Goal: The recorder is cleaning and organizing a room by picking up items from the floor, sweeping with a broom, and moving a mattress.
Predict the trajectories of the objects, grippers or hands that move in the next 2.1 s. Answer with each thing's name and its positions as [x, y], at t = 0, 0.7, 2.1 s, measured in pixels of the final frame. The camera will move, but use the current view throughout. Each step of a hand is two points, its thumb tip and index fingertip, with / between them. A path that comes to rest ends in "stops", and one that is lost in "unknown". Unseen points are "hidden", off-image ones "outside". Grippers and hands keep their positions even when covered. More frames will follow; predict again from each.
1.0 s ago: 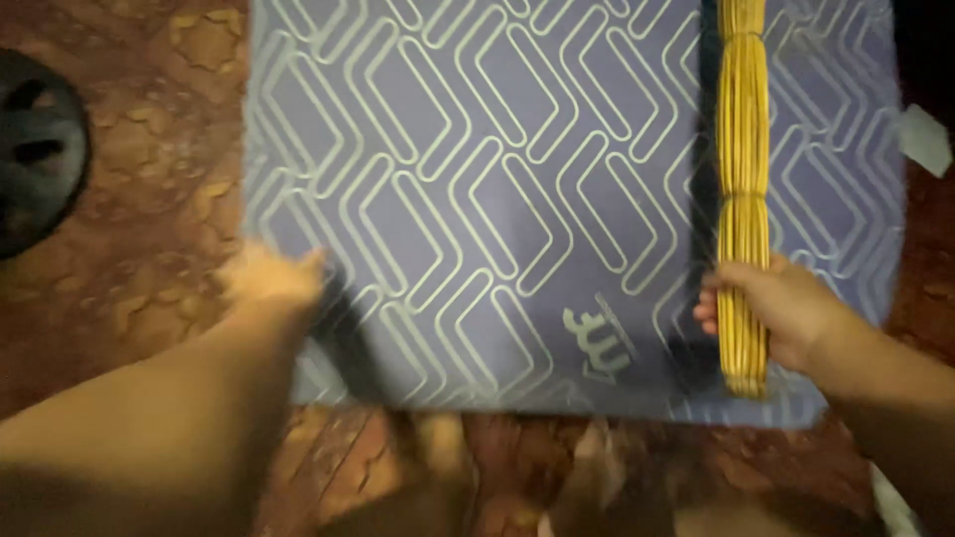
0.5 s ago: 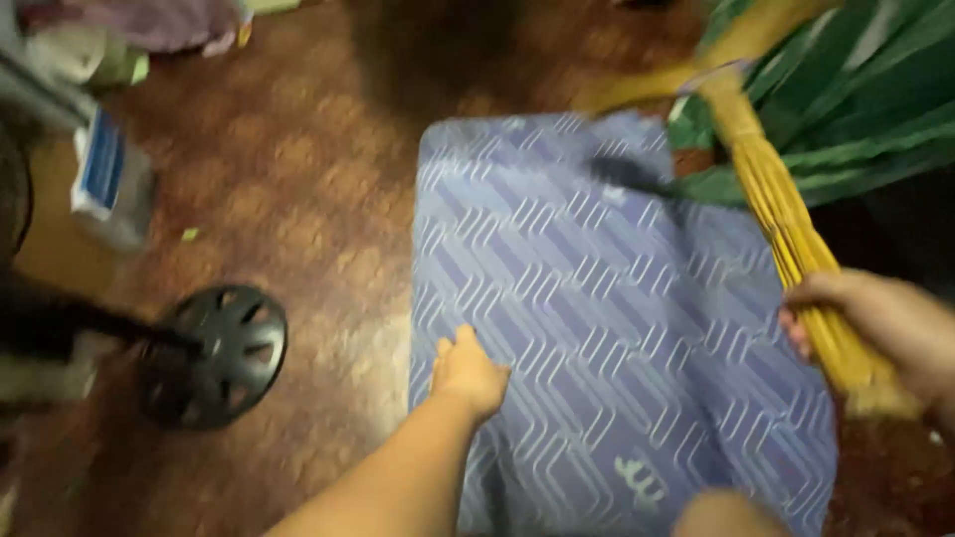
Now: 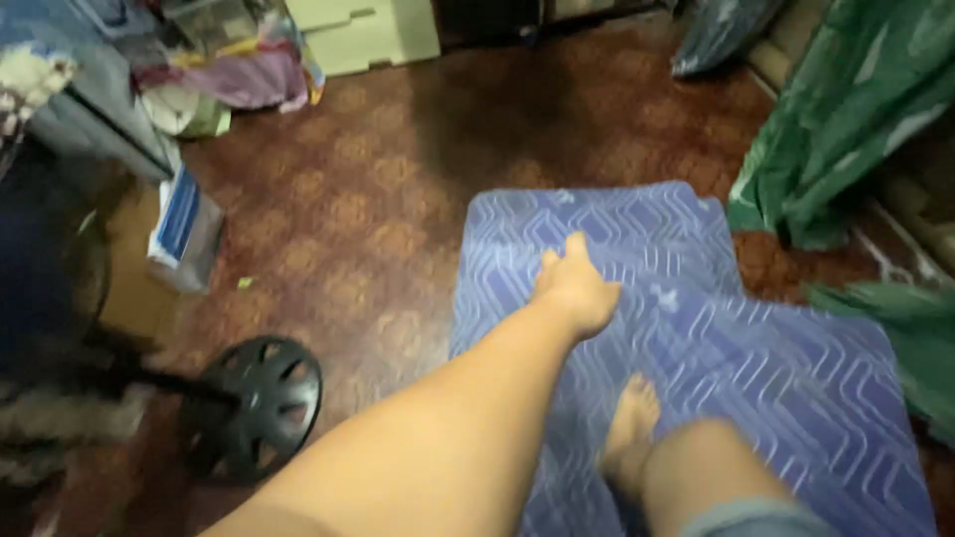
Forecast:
yellow straw broom: [751, 196] [718, 133] [503, 17]
left hand: [611, 291]/[563, 241] [615, 125]/[585, 132] outside
right hand: [604, 375]/[594, 389] [764, 172]/[739, 196] [532, 33]/[529, 25]

